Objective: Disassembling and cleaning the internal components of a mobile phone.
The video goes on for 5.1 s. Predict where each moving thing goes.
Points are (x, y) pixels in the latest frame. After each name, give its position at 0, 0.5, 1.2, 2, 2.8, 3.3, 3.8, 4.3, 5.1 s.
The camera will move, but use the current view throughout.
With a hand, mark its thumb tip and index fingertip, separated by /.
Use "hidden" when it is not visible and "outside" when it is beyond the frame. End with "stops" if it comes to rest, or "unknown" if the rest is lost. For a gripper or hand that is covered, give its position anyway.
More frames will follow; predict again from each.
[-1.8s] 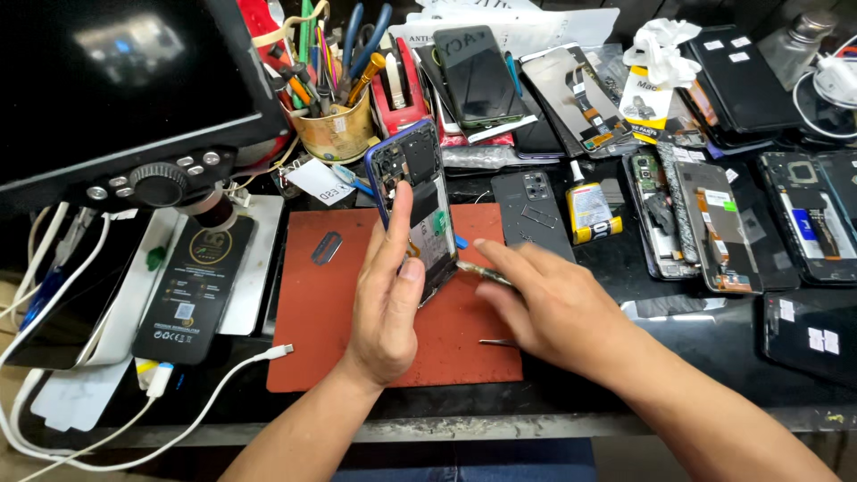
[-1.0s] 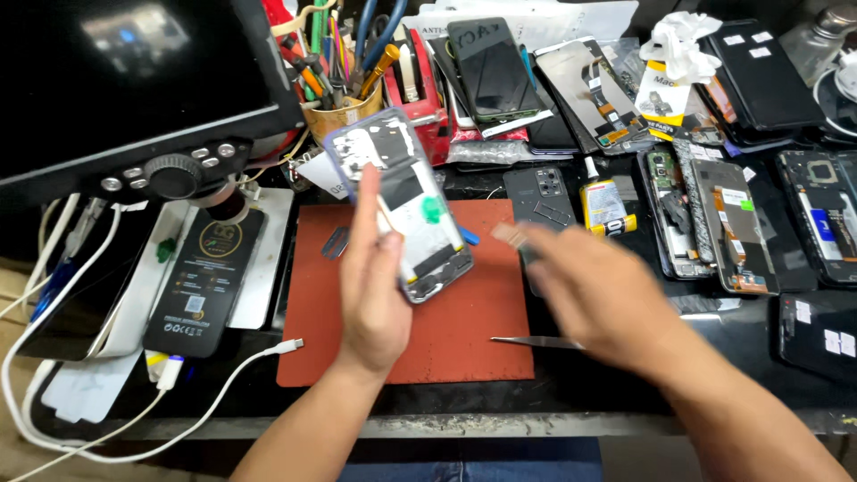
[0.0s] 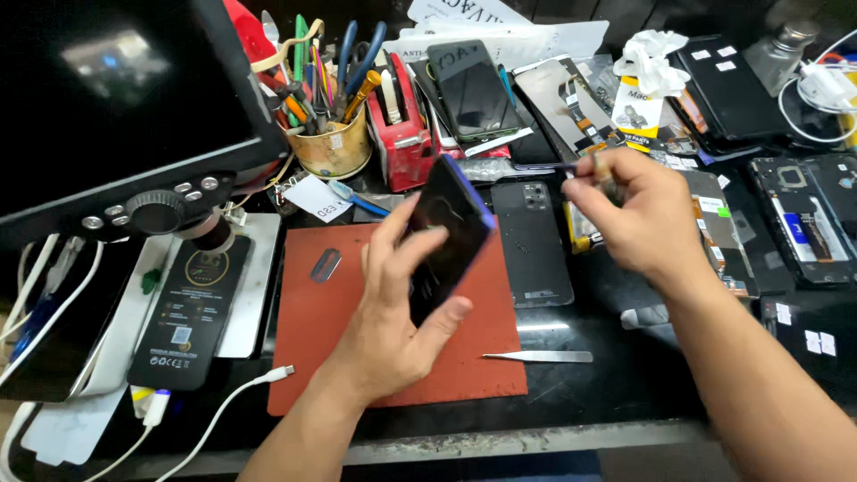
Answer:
blue smartphone with back cover removed: (446, 238) (469, 274) (479, 295) (491, 273) (474, 276) (472, 280) (472, 280) (470, 279) (472, 273)
precision screwdriver with metal collar: (605, 181) (596, 239) (642, 206) (630, 270) (592, 269) (597, 272) (593, 274) (593, 279) (593, 268)
small black SIM card tray: (542, 229) (544, 230) (589, 189) (569, 235) hidden hidden hidden hidden hidden
left hand: (463, 301)/(440, 236) (466, 294)/(508, 295) (513, 310)/(525, 313) (474, 286)/(507, 295) (496, 291)/(521, 297) (505, 296)/(519, 300) (503, 296)/(514, 300) (502, 294)/(520, 295) (499, 286)/(504, 300)
right hand: (573, 187)/(593, 195) (556, 238)/(564, 211) (586, 213)/(600, 173) (572, 244)/(610, 222) (534, 276)/(532, 255) (536, 282)/(536, 267) (538, 277)/(534, 270) (539, 274)/(535, 265) (526, 283)/(521, 270)

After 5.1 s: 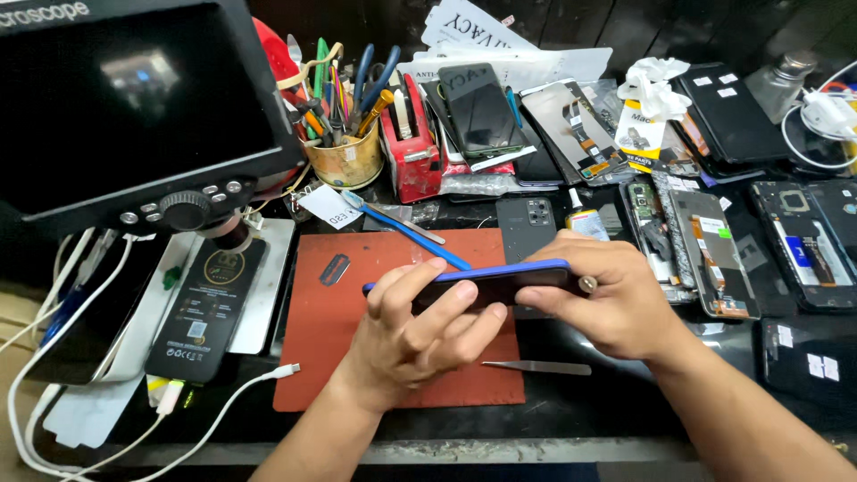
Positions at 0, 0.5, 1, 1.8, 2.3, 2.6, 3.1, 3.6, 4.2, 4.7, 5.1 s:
blue smartphone with back cover removed: (471, 284) (467, 285) (484, 272) (403, 249) (412, 255) (432, 265) (454, 272) (447, 267) (445, 265) (448, 267) (473, 273)
precision screwdriver with metal collar: (587, 284) (589, 284) (593, 252) (572, 256) (554, 257) (544, 266) (521, 296) (524, 296) (518, 302) (535, 290) (558, 253)
left hand: (497, 298)/(499, 310) (441, 289)/(439, 275) (442, 288)/(458, 253) (391, 251)/(418, 225) (400, 254)/(399, 226) (434, 272)/(400, 217) (468, 290)/(467, 277) (452, 280)/(463, 278) (456, 282)/(467, 280) (445, 289)/(469, 274) (458, 309)/(496, 305)
right hand: (522, 296)/(519, 283) (522, 295)/(520, 279) (514, 269)/(524, 277) (559, 257)/(553, 241) (540, 254)/(537, 249) (552, 259)/(537, 251) (522, 294)/(505, 283) (526, 304)/(516, 292) (523, 307)/(514, 293) (540, 298)/(531, 283) (561, 263)/(554, 248)

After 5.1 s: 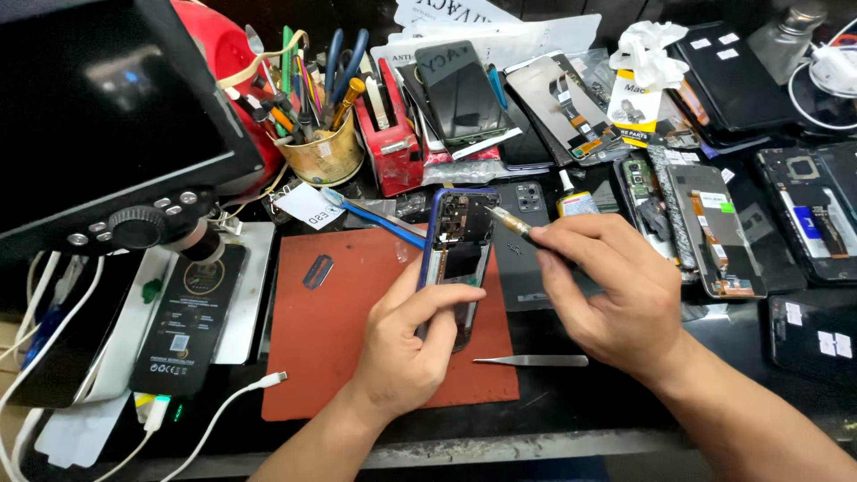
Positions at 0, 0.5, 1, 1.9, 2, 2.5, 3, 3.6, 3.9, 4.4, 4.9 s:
left hand: (441, 304)/(481, 298) (444, 305)/(484, 301) (440, 308)/(485, 299) (442, 307)/(482, 302) (443, 307)/(482, 299) (443, 308)/(482, 300) (445, 307)/(483, 301) (446, 317)/(492, 302) (443, 319)/(494, 297) (443, 319)/(497, 299) (450, 301)/(485, 281)
right hand: (547, 250)/(538, 234) (542, 246)/(533, 230) (550, 244)/(538, 230) (549, 241)/(534, 227) (554, 240)/(536, 229) (542, 246)/(533, 231) (540, 247)/(530, 234) (552, 253)/(545, 192) (542, 257)/(542, 188) (564, 231)/(546, 189) (551, 242)/(540, 203)

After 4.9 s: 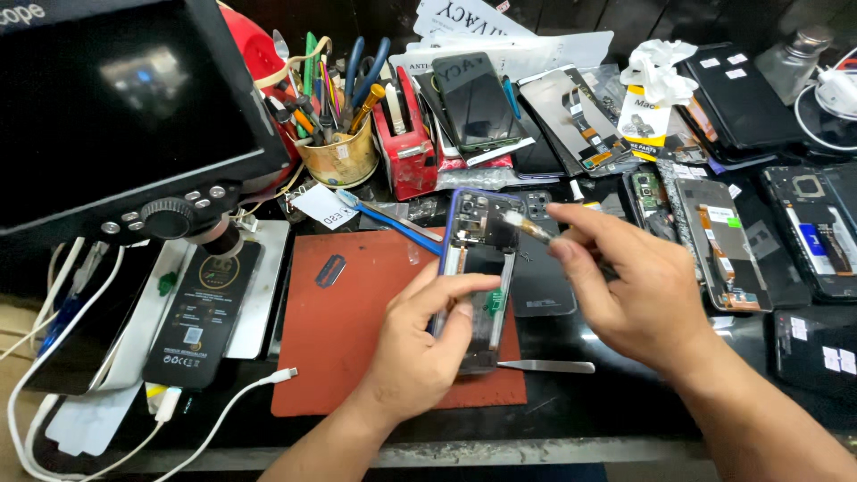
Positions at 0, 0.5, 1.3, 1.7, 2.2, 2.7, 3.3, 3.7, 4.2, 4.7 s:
blue smartphone with back cover removed: (475, 277) (455, 274) (464, 271) (466, 271) (458, 269) (466, 259) stops
precision screwdriver with metal collar: (554, 244) (520, 297) (519, 305) (519, 307) (519, 303) (537, 261) (535, 258) (542, 255) (545, 249) (543, 247)
left hand: (463, 302)/(498, 283) (457, 289)/(463, 279) (441, 281)/(455, 284) (449, 285)/(457, 290) (440, 283)/(458, 283) (449, 307)/(478, 293) (450, 311)/(482, 295) (450, 314)/(488, 299) stops
right hand: (563, 248)/(554, 210) (524, 305)/(512, 283) (516, 313)/(512, 295) (512, 315)/(507, 297) (515, 314)/(511, 295) (542, 271)/(536, 263) (542, 269)/(534, 260) (564, 260)/(556, 205) (544, 258)/(543, 202) (560, 246)/(548, 199)

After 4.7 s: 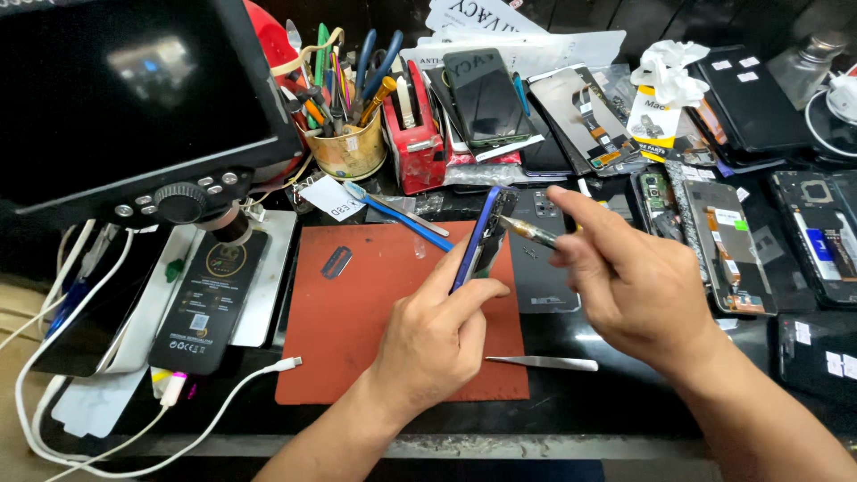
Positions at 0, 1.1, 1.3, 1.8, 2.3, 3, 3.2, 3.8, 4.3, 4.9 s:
blue smartphone with back cover removed: (479, 250) (412, 243) (412, 243) (411, 244) (461, 271) (467, 273) (465, 269) (459, 265) (455, 259) (471, 258)
precision screwdriver with metal collar: (553, 242) (581, 259) (580, 259) (578, 258) (536, 282) (532, 292) (529, 291) (531, 291) (567, 248) (562, 248)
left hand: (461, 308)/(500, 293) (401, 254)/(415, 236) (401, 255)/(414, 237) (405, 264)/(417, 235) (476, 287)/(475, 270) (464, 277)/(471, 282) (460, 273)/(470, 277) (459, 272)/(471, 275) (436, 289)/(467, 287) (449, 301)/(483, 299)
right hand: (570, 242)/(559, 195) (573, 267)/(557, 257) (569, 267)/(556, 257) (570, 266)/(557, 250) (537, 292)/(528, 277) (527, 300)/(518, 281) (522, 301)/(517, 282) (526, 299)/(521, 281) (573, 258)/(567, 247) (565, 254)/(558, 238)

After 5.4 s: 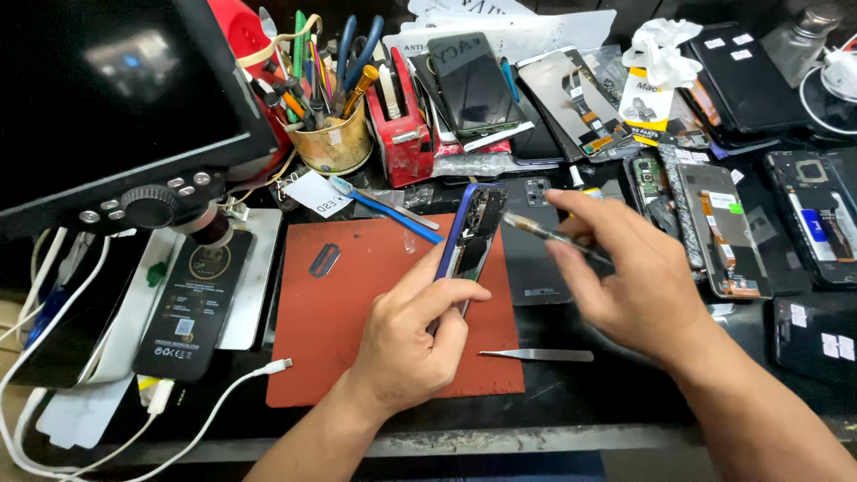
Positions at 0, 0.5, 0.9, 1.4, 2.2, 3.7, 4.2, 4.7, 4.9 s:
blue smartphone with back cover removed: (465, 254) (460, 252) (462, 252) (451, 261) (453, 269) (438, 257) (449, 249) (459, 249) (460, 249)
precision screwdriver with metal collar: (557, 240) (553, 234) (549, 233) (540, 248) (505, 276) (532, 273) (538, 250) stops
left hand: (446, 307)/(482, 302) (444, 306)/(479, 301) (444, 306)/(481, 297) (435, 282)/(461, 268) (454, 275)/(461, 271) (427, 278)/(453, 263) (431, 296)/(467, 286) (443, 306)/(479, 298) (443, 305)/(479, 297)
right hand: (559, 245)/(553, 197) (556, 228)/(545, 186) (539, 245)/(529, 189) (535, 259)/(528, 238) (513, 285)/(491, 276) (533, 280)/(539, 269) (540, 255)/(536, 252) (556, 250)/(544, 214) (542, 263)/(534, 217)

